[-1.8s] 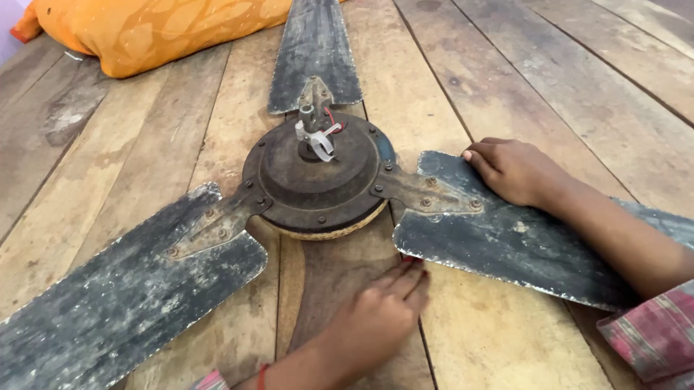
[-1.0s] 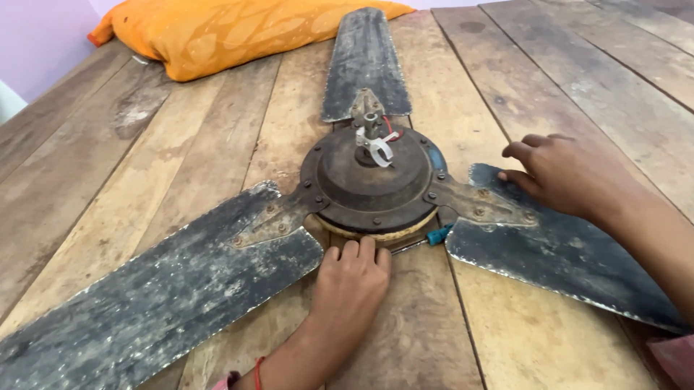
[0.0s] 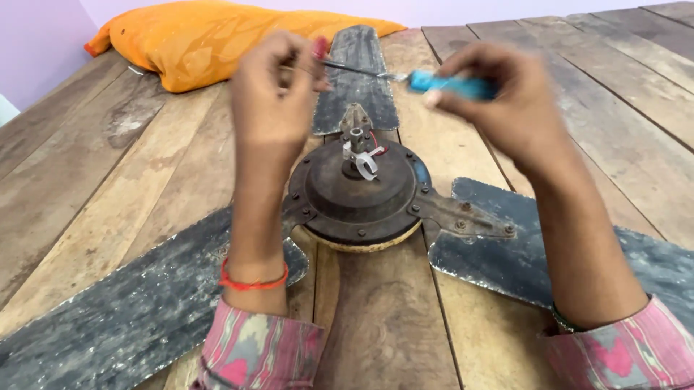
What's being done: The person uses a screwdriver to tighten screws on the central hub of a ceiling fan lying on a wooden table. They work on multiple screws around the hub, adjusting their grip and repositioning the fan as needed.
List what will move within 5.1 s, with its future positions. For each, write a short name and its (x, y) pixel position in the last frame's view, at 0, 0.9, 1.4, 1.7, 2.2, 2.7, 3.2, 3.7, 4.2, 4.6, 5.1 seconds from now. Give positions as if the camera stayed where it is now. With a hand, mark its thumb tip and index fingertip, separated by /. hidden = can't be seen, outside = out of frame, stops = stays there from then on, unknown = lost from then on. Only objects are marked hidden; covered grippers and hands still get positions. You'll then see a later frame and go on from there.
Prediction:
blue-handled screwdriver: (412, 80) (451, 74) (423, 20) (388, 52) (382, 64) (379, 66) (375, 71) (372, 71) (371, 68) stops
three-blade ceiling fan: (360, 187) (360, 187) (372, 175) (366, 173) stops
left hand: (322, 33)/(326, 59) (376, 126)/(352, 100) (376, 131)/(375, 133) (365, 134)/(364, 137) (361, 135)/(360, 141) (343, 97)/(348, 104) (380, 47)/(373, 29) (381, 54)/(364, 33) (379, 50)/(346, 26) (373, 44)/(373, 39) (378, 44)/(365, 33)
right hand: (429, 99)/(438, 80) (463, 34)/outside outside (385, 25)/outside (382, 36)/(388, 6) (385, 39)/(373, 11) (367, 35)/(363, 15) (361, 32)/(371, 20) (359, 33)/(372, 22) (367, 25)/(364, 18) (368, 27)/(365, 8)

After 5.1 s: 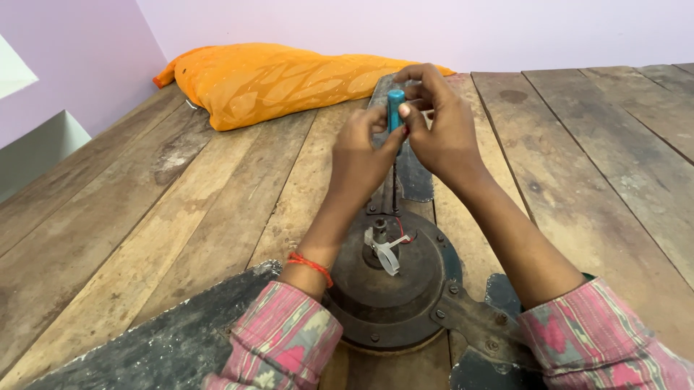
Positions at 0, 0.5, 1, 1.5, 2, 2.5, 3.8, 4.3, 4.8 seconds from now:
blue-handled screwdriver: (396, 147) (396, 144) (389, 160) (393, 154) (395, 157) stops
three-blade ceiling fan: (385, 276) (385, 276) (378, 288) stops
left hand: (407, 125)/(394, 113) (396, 140)/(388, 137) (378, 240)/(384, 230) (381, 241)/(381, 229) stops
right hand: (397, 108)/(395, 88) (387, 113)/(391, 91) (379, 138)/(379, 109) (364, 127)/(403, 96) (389, 120)/(388, 100) (399, 111)/(408, 97) (393, 130)/(408, 105) (394, 128)/(421, 90) (402, 134)/(407, 104)

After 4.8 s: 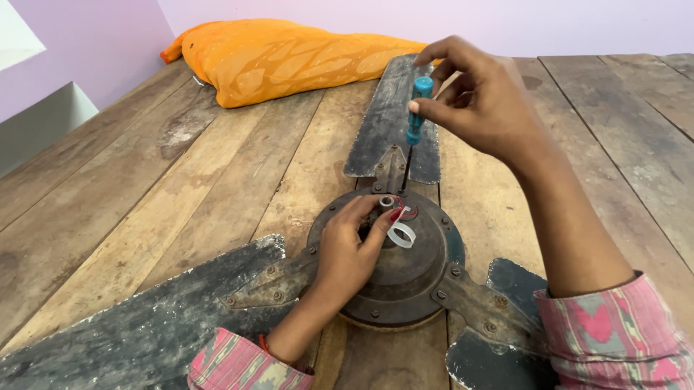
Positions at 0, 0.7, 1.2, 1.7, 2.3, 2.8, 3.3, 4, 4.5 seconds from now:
blue-handled screwdriver: (413, 135) (415, 134) (417, 132) (416, 134) (414, 134) (419, 134) (412, 134) (407, 139) (428, 116)
left hand: (395, 211)/(390, 202) (394, 212)/(391, 201) (395, 211)/(392, 201) (394, 210)/(392, 202) (395, 211)/(392, 201) (395, 211)/(392, 201) (395, 210)/(392, 200) (395, 212)/(392, 203) (402, 230)/(397, 213)
right hand: (417, 109)/(424, 80) (412, 110)/(427, 82) (411, 99)/(436, 78) (408, 101)/(432, 82) (413, 102)/(426, 86) (407, 104)/(436, 84) (418, 104)/(428, 64) (404, 120)/(396, 84) (446, 91)/(438, 63)

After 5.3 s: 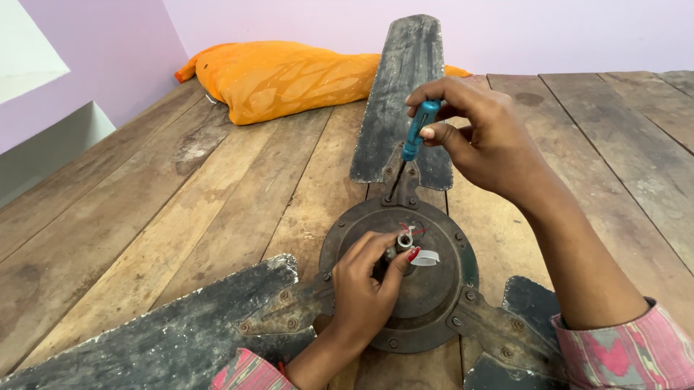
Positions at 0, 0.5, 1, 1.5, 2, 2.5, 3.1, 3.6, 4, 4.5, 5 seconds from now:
blue-handled screwdriver: (410, 149) (392, 152) (394, 148) (393, 151) (388, 153) (390, 153) (389, 150) (396, 151) (399, 144) (399, 152) (386, 149)
left hand: (408, 250)/(404, 236) (397, 232)/(394, 218) (403, 229)/(394, 220) stops
right hand: (428, 127)/(410, 105) (396, 131)/(379, 107) (389, 130)/(398, 98) (368, 139)/(403, 102) (378, 129)/(396, 92) (387, 129)/(398, 96) (381, 122)/(385, 99) (384, 123)/(406, 104) (396, 121)/(418, 95) (386, 124)/(412, 107) (376, 129)/(387, 101)

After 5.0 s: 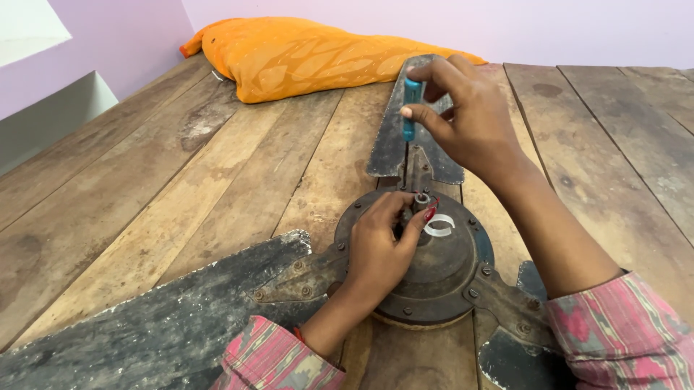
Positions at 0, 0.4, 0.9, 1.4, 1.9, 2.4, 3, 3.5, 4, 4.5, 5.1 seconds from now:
blue-handled screwdriver: (408, 132) (413, 139) (412, 135) (419, 137) (409, 141) (513, 158) (532, 187) (512, 172) (516, 172) (519, 174) (508, 173)
three-blade ceiling fan: (413, 255) (413, 254) (414, 255) (414, 254) (412, 254) (408, 264) (417, 262) (416, 263) (415, 262) (414, 269) (414, 272)
left hand: (423, 211)/(414, 203) (423, 210)/(414, 202) (423, 212)/(414, 203) (423, 211)/(414, 203) (423, 210)/(412, 202) (424, 210)/(413, 203) (429, 202)/(420, 182) (447, 204)/(437, 201) (441, 214)/(431, 195) (442, 251)/(437, 193) (436, 275)/(447, 198)
right hand: (399, 111)/(413, 83) (398, 110)/(426, 80) (394, 111)/(414, 82) (413, 120)/(431, 90) (393, 132)/(414, 102) (536, 134)/(565, 102) (542, 155)/(570, 132) (516, 140)/(550, 113) (527, 142)/(559, 115) (531, 143)/(561, 116) (512, 144)/(548, 121)

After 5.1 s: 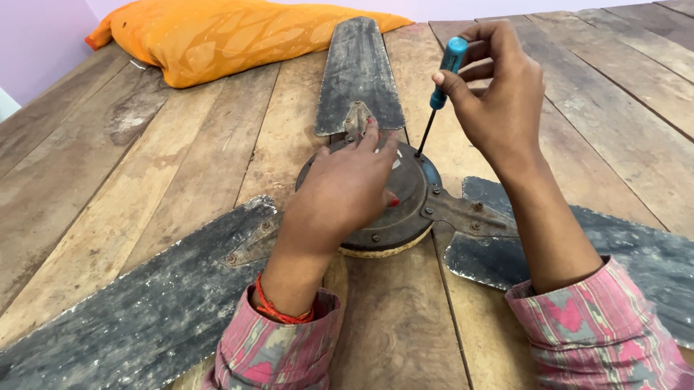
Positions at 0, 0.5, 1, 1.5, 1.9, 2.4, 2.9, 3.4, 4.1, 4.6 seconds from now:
blue-handled screwdriver: (438, 97) (439, 97) (439, 97) (436, 96) (426, 94) (425, 93) (431, 88) (431, 91) (438, 89) (443, 89)
right hand: (438, 70)/(463, 42) (432, 68)/(453, 39) (434, 66)/(453, 34) (433, 64)/(445, 30) (426, 61)/(434, 31) (413, 57)/(429, 28) (428, 54)/(443, 28) (427, 56)/(463, 23) (449, 45)/(456, 20) (446, 39)/(462, 27)

